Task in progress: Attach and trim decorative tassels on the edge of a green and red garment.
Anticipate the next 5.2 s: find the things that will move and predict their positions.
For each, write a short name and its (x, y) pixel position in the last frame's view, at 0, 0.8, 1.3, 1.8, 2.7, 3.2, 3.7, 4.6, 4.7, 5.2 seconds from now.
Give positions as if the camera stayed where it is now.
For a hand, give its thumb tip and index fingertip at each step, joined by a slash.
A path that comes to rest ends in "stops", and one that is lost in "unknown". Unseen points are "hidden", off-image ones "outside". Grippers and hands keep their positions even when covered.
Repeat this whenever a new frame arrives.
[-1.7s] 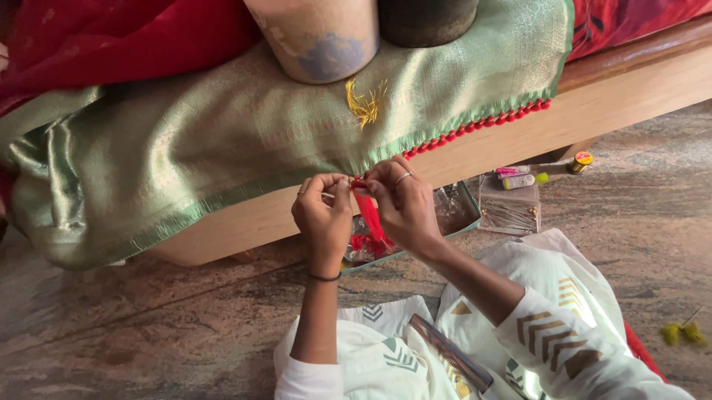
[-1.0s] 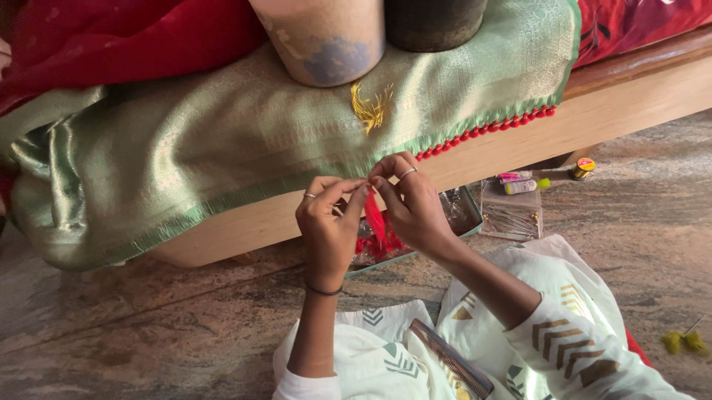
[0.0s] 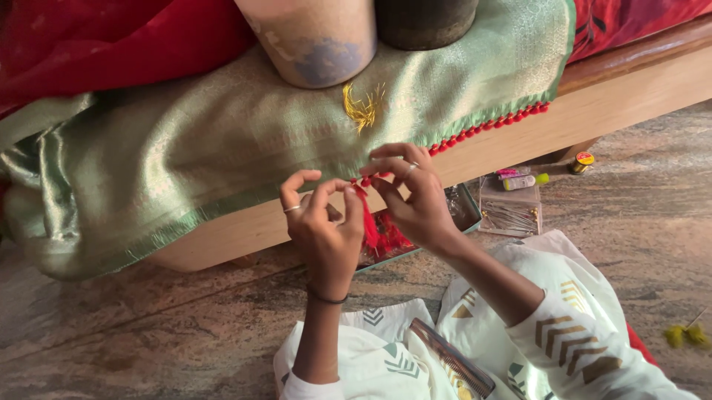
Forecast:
black-handled scissors: hidden hidden hidden hidden outside (540, 392) (449, 252) (451, 241) (457, 240) (485, 233)
short red thread bundle: (366, 213) (372, 207) (382, 204) (374, 214) (365, 213) (360, 200) (366, 219) (365, 213) (358, 200) (369, 213)
left hand: (349, 191)/(347, 189) (339, 179)/(347, 181) (356, 176)/(369, 193) (354, 169)/(352, 194) (348, 184)/(346, 189) (340, 195)/(342, 193) (336, 194)/(337, 193) (341, 190)/(341, 191) (341, 192)/(336, 185) (353, 188)/(358, 182)
right hand: (375, 183)/(364, 172) (386, 170)/(390, 168) (388, 160)/(382, 159) (376, 166)/(374, 165) outside outside/(578, 396) (500, 285)/(508, 298) (474, 269)/(466, 266) (484, 266)/(484, 269) (509, 262)/(522, 266)

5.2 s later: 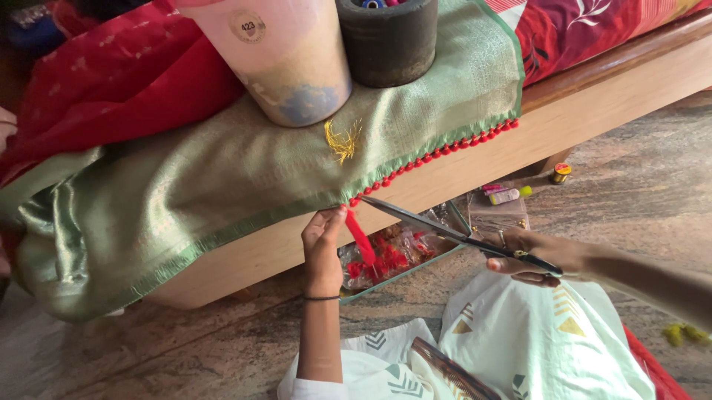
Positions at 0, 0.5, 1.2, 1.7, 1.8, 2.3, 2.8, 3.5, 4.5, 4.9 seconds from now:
black-handled scissors: (465, 240) (467, 223) (437, 210) (429, 205) (428, 206) (427, 208) (433, 215) outside (502, 382) (502, 382)
short red thread bundle: (358, 233) (356, 236) (351, 242) (353, 247) (352, 247) (353, 252) (352, 256) (356, 251) (371, 252) hidden
left hand: (340, 212)/(345, 206) (342, 211)/(356, 211) (342, 221)/(356, 218) (344, 220)/(355, 218) (342, 220)/(354, 216) (344, 218)/(355, 219) (345, 223)/(353, 225) (347, 228)/(359, 229) (364, 246)/(364, 248) (341, 225)/(346, 231)
right hand: (489, 264)/(503, 267) (491, 256)/(503, 243) (467, 248)/(473, 222) (461, 237)/(464, 211) (460, 238)/(461, 214) (459, 245)/(475, 222) (467, 254)/(469, 223) outside (508, 298)/(510, 299) (516, 285)/(518, 286)

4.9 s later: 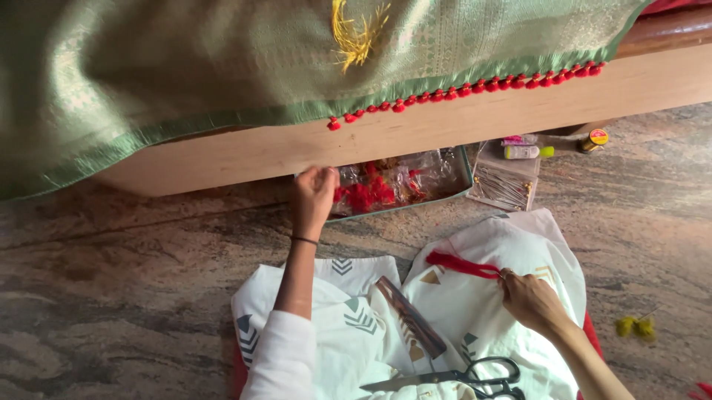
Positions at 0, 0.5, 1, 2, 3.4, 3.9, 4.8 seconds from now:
long red thread bundle with needle: (462, 264) (460, 273) (458, 273) (469, 293) stops
left hand: (332, 171)/(336, 178) (320, 141)/(330, 138) (336, 146)/(341, 140) (319, 143)/(327, 143) (335, 146)/(336, 144) (302, 143)/(352, 129) (316, 148)/(326, 132)
right hand: (504, 283)/(505, 283) (499, 286)/(501, 291) (496, 285)/(499, 291) (444, 235)/(449, 226) (477, 113)/(466, 108) (444, 155)/(436, 150) (523, 341)/(539, 337)

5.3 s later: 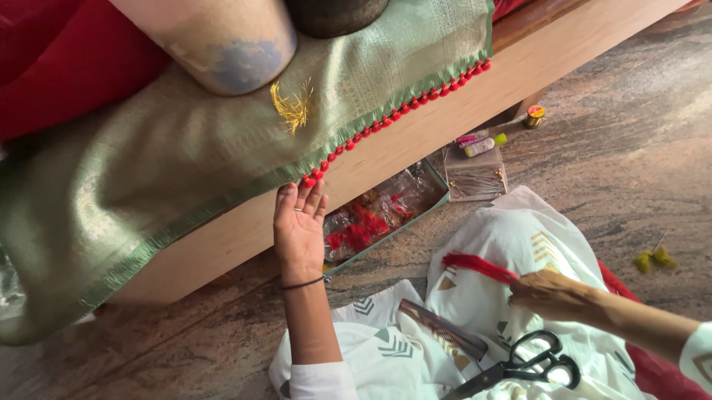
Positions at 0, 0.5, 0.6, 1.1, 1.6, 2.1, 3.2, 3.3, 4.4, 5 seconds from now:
long red thread bundle with needle: (479, 267) (391, 268) (369, 265) (342, 241) (328, 231) (326, 228) (321, 215) (323, 216) (299, 211) (286, 181)
left hand: (289, 190)/(294, 181) (291, 188)/(293, 183) (291, 191)/(296, 190) (281, 193)/(285, 188) (278, 192)/(287, 189) (281, 192)/(291, 192) (288, 184)/(296, 182) (289, 183)/(297, 184) (284, 185)/(288, 167) (287, 191)/(299, 176)
right hand: (523, 303)/(524, 305) (366, 260)/(365, 259) (346, 240)/(338, 235) (316, 197)/(316, 197) (311, 196)/(312, 196) (306, 196)/(307, 196) (307, 163)/(307, 148) (291, 167)/(292, 147) (262, 158)/(263, 160) (261, 97)/(260, 100)

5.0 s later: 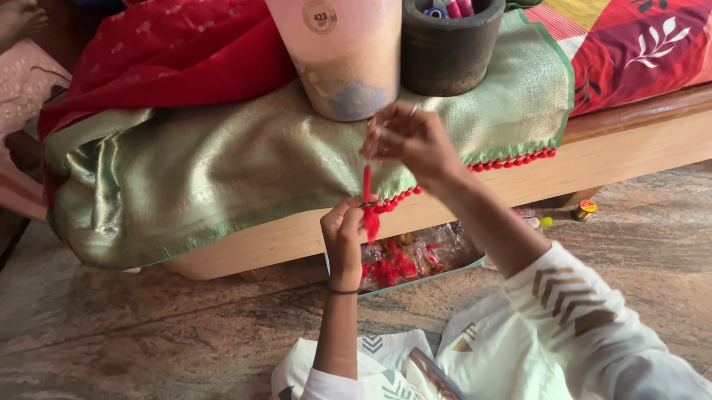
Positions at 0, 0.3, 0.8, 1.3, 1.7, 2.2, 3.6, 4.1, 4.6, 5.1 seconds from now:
brown comb: (437, 376) (437, 376) (437, 376) (437, 376) (437, 376) (437, 376) (437, 376) (437, 376) (439, 380) (430, 253)
long red thread bundle with needle: (368, 202) (368, 173) (368, 157) (367, 157) (375, 168) (372, 240) (374, 238) (381, 229) (372, 241) (364, 235)
left hand: (359, 211)/(373, 201) (357, 211)/(372, 201) (362, 211)/(369, 204) (357, 210)/(367, 201) (359, 212)/(356, 197) (360, 212)/(347, 212) (363, 211)/(371, 220) (364, 211)/(375, 215) (359, 214)/(368, 218) (356, 212)/(365, 217)
right hand: (375, 129)/(373, 131) (375, 81)/(377, 82) (383, 63)/(384, 64) (391, 65)/(394, 65) (413, 84)/(416, 80) (390, 301)/(387, 301) (371, 224)/(361, 229) (444, 356)/(446, 344) outside/(437, 379) (422, 259)/(422, 261)

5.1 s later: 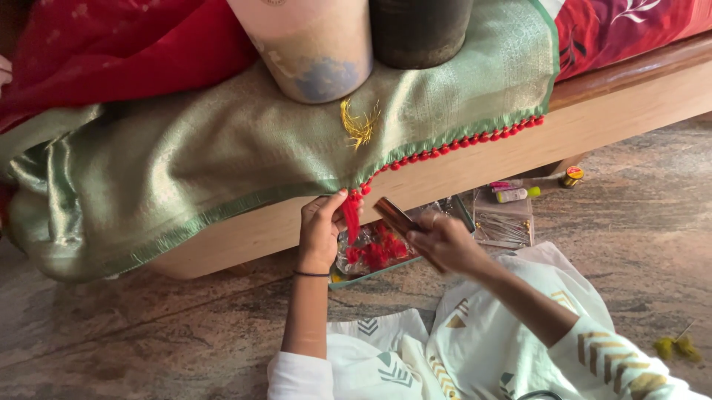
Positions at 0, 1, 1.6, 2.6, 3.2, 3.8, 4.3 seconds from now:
brown comb: (409, 233) (404, 196) (413, 221) (435, 351) stops
long red thread bundle with needle: (352, 216) (352, 216) (356, 219) (352, 233) (357, 229) (354, 227) (344, 221)
left hand: (341, 193)/(351, 197) (339, 190)/(348, 192) (349, 191)/(358, 197) (351, 214)/(360, 212) (335, 209)/(348, 200) (342, 201)/(350, 195) (338, 200)/(338, 196)
right hand: (413, 237)/(413, 238) (395, 221)/(373, 207) (391, 206)/(377, 204) (369, 214)/(360, 205) (350, 210)/(340, 215) (352, 214)/(344, 211) (368, 141)/(370, 136)

